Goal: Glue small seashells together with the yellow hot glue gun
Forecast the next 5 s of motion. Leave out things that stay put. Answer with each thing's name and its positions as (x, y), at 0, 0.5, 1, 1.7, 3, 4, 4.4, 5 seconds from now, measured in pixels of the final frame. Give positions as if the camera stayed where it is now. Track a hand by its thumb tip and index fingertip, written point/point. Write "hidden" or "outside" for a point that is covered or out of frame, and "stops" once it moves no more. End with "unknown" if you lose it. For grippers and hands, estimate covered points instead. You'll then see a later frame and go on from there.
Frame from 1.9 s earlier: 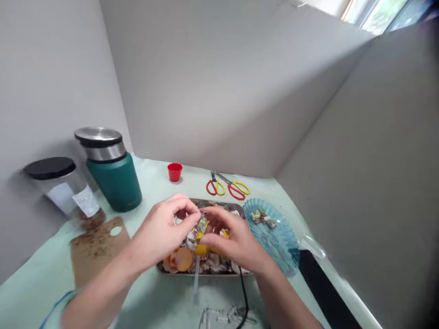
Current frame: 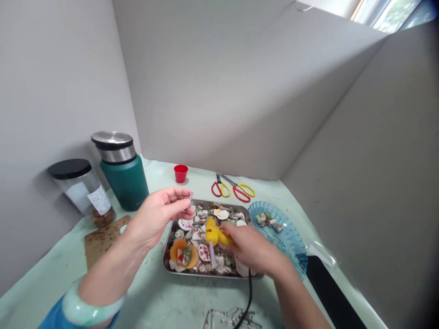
yellow hot glue gun: (215, 234) (242, 210) (236, 218) (236, 219) (238, 222) (238, 222) (240, 221) (238, 224)
left hand: (194, 201)/(192, 195) (197, 199)/(195, 198) (199, 200)/(196, 201) (197, 201)/(196, 201) (197, 201)/(196, 201) (198, 200)/(195, 201) (201, 204)/(197, 204) (197, 201)/(196, 201)
right hand: (233, 246)/(223, 235) (235, 223)/(221, 223) (228, 232)/(219, 237) (227, 233)/(220, 237) (228, 237)/(223, 241) (228, 238)/(221, 238) (228, 236)/(223, 239) (227, 241)/(223, 245)

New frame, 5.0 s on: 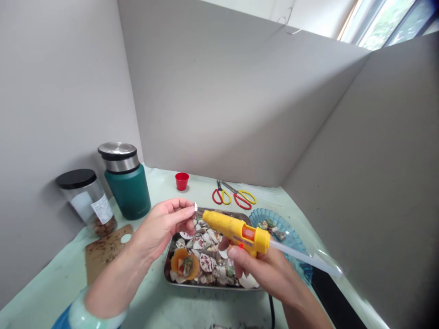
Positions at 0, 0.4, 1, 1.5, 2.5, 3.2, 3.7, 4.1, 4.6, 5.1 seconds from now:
yellow hot glue gun: (238, 232) (240, 230) (238, 234) (236, 236) (239, 233) (239, 233) (240, 233) (242, 230) (234, 234) (213, 248)
small white speckled shell piece: (195, 207) (197, 209) (195, 207) (194, 209) (196, 209) (197, 209) (197, 209) (198, 212) (190, 206) (187, 203)
left hand: (198, 209)/(197, 209) (200, 210)/(198, 212) (197, 208)/(196, 208) (197, 208)/(196, 208) (198, 209)/(196, 209) (198, 210)/(197, 211) (199, 211)/(199, 211) (201, 213)/(200, 214) (194, 206)/(192, 206) (189, 202)/(187, 203)
right hand: (228, 250)/(224, 255) (229, 247)/(224, 249) (227, 251)/(228, 260) (227, 256)/(224, 256) (229, 251)/(230, 260) (230, 250)/(232, 259) (230, 251)/(227, 253) (231, 246)/(225, 247) (226, 250)/(225, 254) (215, 262)/(220, 246)

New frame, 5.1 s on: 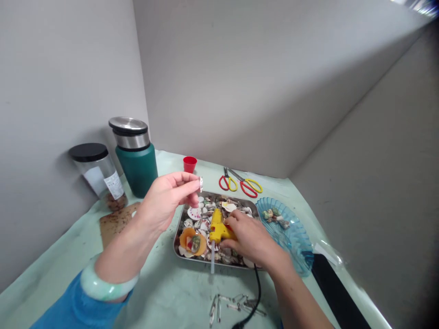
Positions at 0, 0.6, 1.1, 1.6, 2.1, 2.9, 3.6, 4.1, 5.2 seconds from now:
green spiral seashell: (195, 244) (213, 224) (230, 204) (226, 204) (226, 204) (227, 206) (226, 202) stops
small white speckled shell piece: (201, 184) (202, 185) (218, 198) (218, 201) (219, 202) (221, 204) (219, 199) (224, 203) (222, 204)
left hand: (204, 182)/(201, 183) (203, 186)/(203, 187) (221, 199)/(217, 199) (220, 201)/(218, 201) (216, 203)/(218, 204) (216, 203)/(222, 208) (216, 198)/(220, 200) (228, 212)/(228, 204) (224, 209)/(228, 205)
right hand: (222, 242)/(227, 228) (203, 226)/(200, 220) (222, 214)/(226, 198) (224, 212)/(225, 197) (223, 213)/(224, 198) (226, 213)/(225, 201) (228, 209)/(228, 197) (238, 200)/(230, 197) (234, 201)/(226, 201)

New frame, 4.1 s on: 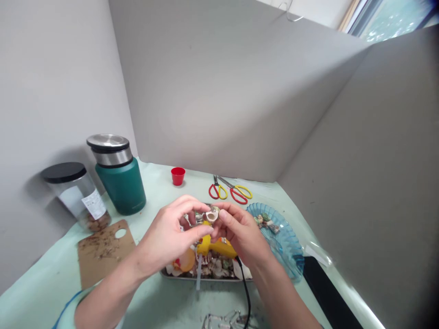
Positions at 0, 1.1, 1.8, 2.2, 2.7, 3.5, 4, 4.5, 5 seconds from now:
green spiral seashell: (212, 215) (209, 216) (210, 216) (202, 218) (205, 220) (265, 223) (267, 227) stops
left hand: (210, 225)/(211, 216) (207, 222)/(210, 217) (201, 214)/(202, 218) (196, 212)/(196, 220) (200, 214)/(200, 221) (205, 219)/(204, 218) (206, 220)/(203, 220) (208, 221)/(205, 221) (209, 225)/(204, 225)
right hand: (220, 211)/(213, 209) (217, 213)/(210, 213) (210, 224)/(212, 206) (207, 226)/(207, 207) (202, 227)/(201, 213) (267, 228)/(268, 221) stops

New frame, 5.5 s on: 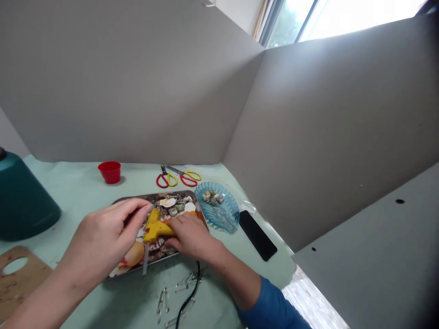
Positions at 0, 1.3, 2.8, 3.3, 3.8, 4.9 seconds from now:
yellow hot glue gun: (158, 228) (189, 199) (173, 230) stops
flat white shell with red spot: hidden hidden hidden (153, 200) hidden (139, 236)
left hand: (148, 208)/(149, 210) (129, 216)/(135, 217) unknown
right hand: (164, 245)/(166, 226) (190, 210)/(189, 213) unknown

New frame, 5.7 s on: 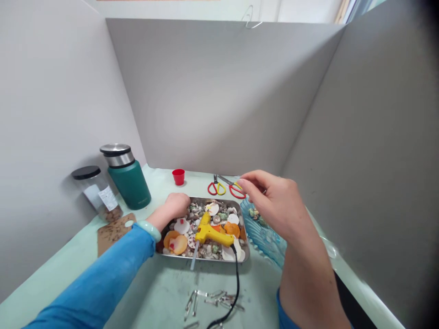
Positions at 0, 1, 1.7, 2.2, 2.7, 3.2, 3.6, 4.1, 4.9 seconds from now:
yellow hot glue gun: (209, 233) (209, 233) (209, 233) (209, 233) (209, 233) (209, 233) (209, 233) (209, 233) (223, 218)
round gray-green seashell: hidden hidden (194, 206) (183, 240) (178, 247) stops
tiny speckled shell piece: hidden hidden hidden hidden hidden (193, 202) (193, 201) (193, 200) (182, 226)
left hand: (192, 206)/(191, 201) (197, 210)/(197, 205) (191, 210)/(192, 201) (184, 230)/(187, 230) (201, 217)/(200, 210) (193, 198)/(193, 202) (193, 198)/(194, 198) (191, 200)/(192, 199) (181, 230)/(186, 228)
right hand: (243, 181)/(241, 186) (233, 192)/(232, 196) (195, 212)/(189, 208) (209, 197)/(206, 194) (216, 193)/(214, 189) (209, 198)/(208, 200) (199, 206)/(198, 210) (201, 209)/(206, 211) (216, 232)/(214, 229)

